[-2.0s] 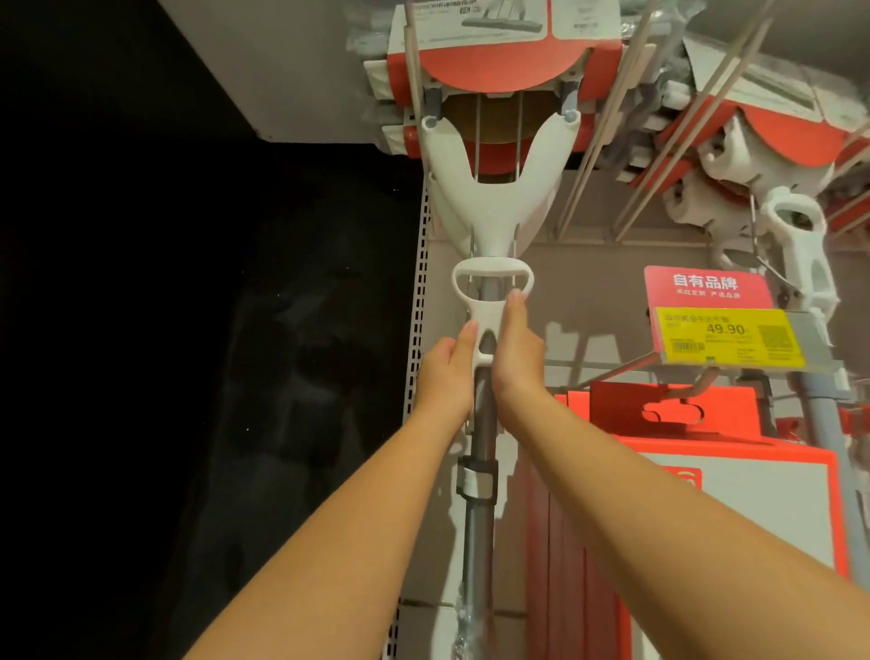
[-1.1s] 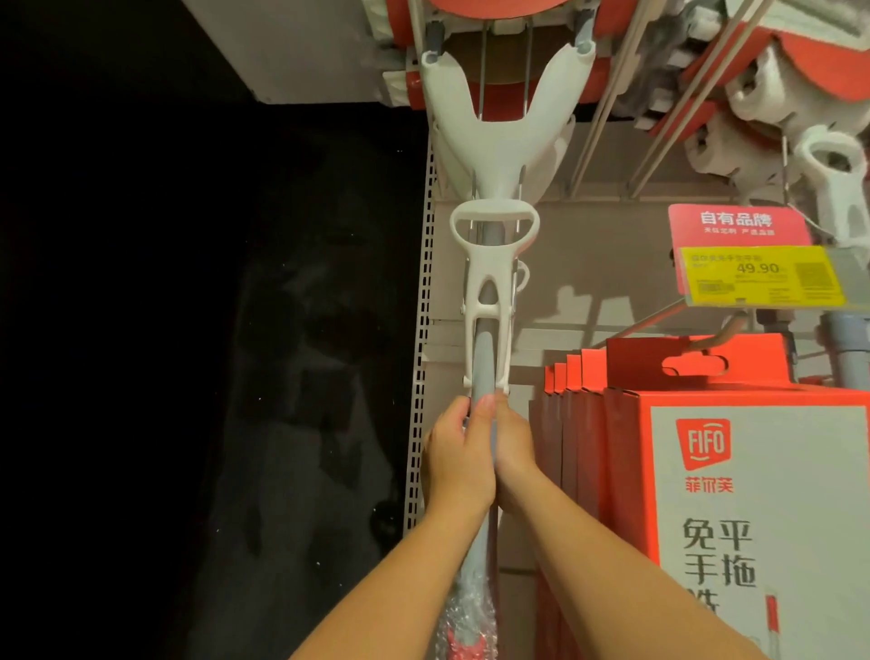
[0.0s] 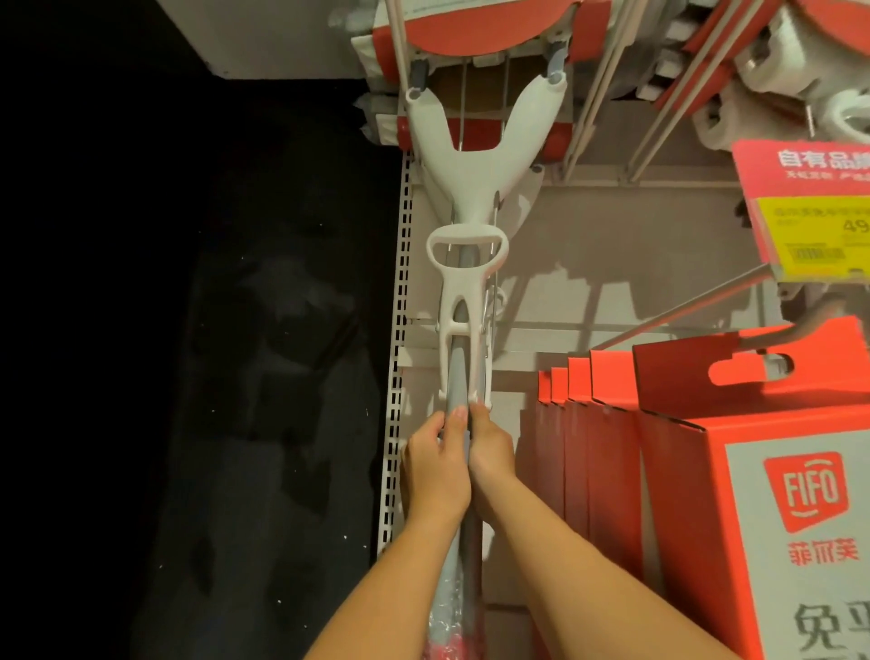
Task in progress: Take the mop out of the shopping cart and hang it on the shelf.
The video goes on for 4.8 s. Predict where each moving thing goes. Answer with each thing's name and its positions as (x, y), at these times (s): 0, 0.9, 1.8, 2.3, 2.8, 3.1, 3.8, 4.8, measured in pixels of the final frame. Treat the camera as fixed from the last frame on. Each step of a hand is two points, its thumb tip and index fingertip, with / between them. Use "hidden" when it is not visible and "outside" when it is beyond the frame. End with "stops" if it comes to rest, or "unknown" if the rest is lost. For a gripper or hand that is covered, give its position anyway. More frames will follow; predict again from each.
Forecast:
sponge mop with grey pole and red-white head: (459, 374) (469, 358) (470, 363) (472, 389) (475, 403) stops
left hand: (455, 405)/(472, 438) (452, 451)/(473, 467) (459, 440)/(474, 462) (442, 482)/(446, 494) (327, 659)/(296, 637) outside unknown
right hand: (471, 396)/(446, 427) (472, 365)/(452, 406) (467, 374)/(443, 401) (471, 433)/(462, 437) (405, 622)/(415, 599) outside unknown

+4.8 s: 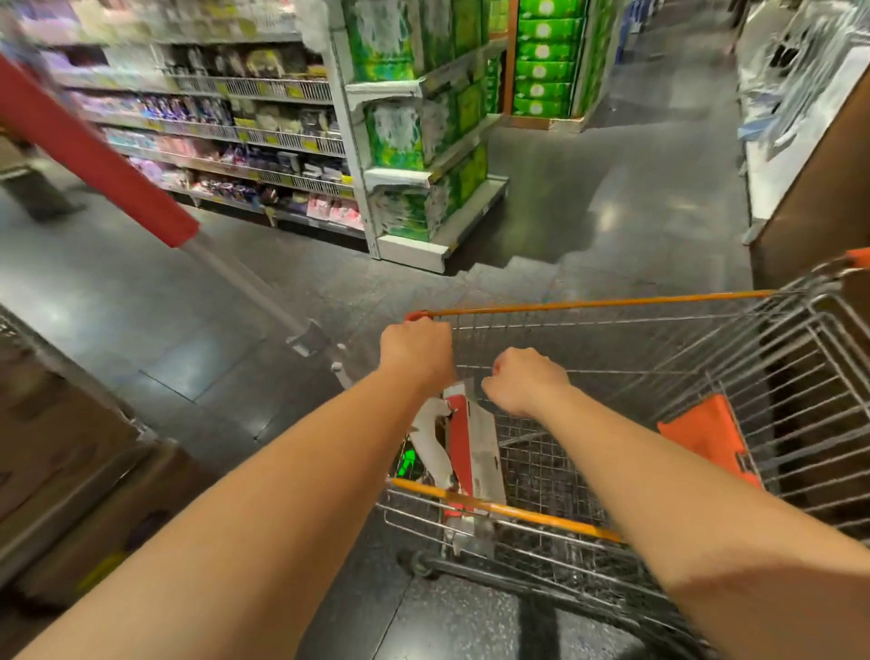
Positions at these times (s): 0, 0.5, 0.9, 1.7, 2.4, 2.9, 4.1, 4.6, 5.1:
sponge mop with grey pole and red-white head: (340, 367) (340, 367) (351, 389) (372, 372) (485, 418) outside hidden hidden hidden
left hand: (441, 352)/(437, 343) (393, 366)/(394, 359) (376, 398)/(378, 386) (411, 380)/(392, 372) (454, 497)/(445, 433) unknown
right hand: (487, 379)/(496, 381) (472, 364)/(478, 374) (458, 382)/(463, 393) (458, 375)/(448, 386) (527, 353)/(606, 349) unknown

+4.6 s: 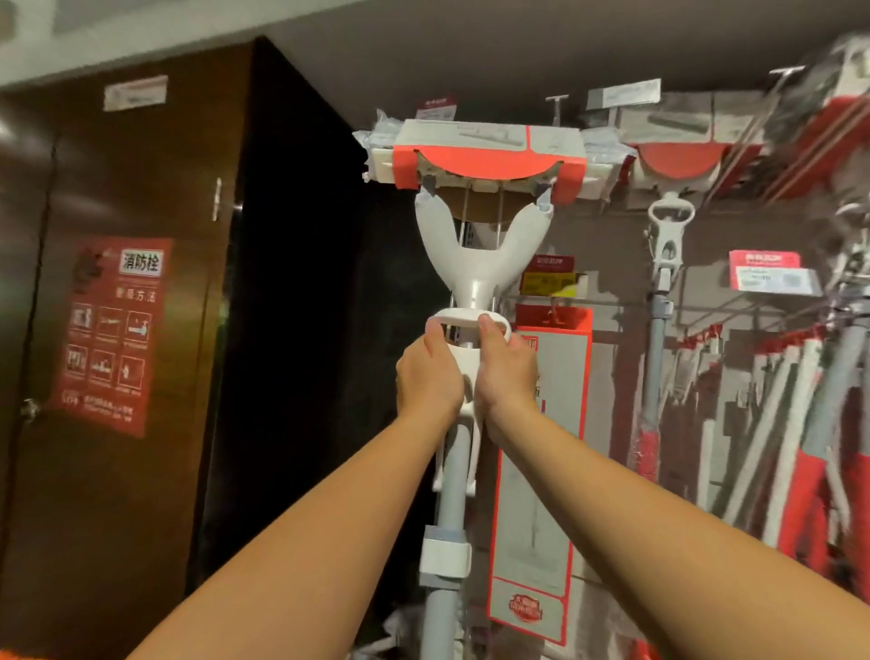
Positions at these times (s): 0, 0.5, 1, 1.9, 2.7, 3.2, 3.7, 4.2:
sponge mop with grey pole and red-white head: (457, 456) (470, 376) (464, 309) (473, 274) (482, 280) (485, 303) (483, 326) (485, 326)
left hand: (427, 317)/(460, 342) (443, 263)/(462, 259) (438, 216)/(455, 214) (454, 187)/(470, 188) (458, 201)/(473, 201) (462, 236)/(477, 238) (469, 260)/(481, 257) (472, 266)/(482, 259)
right hand: (485, 315)/(471, 328) (483, 253)/(471, 272) (473, 207)/(468, 220) (490, 183)/(485, 193) (491, 188)/(495, 194) (490, 230)/(493, 239) (494, 256)/(497, 261) (496, 268)/(494, 263)

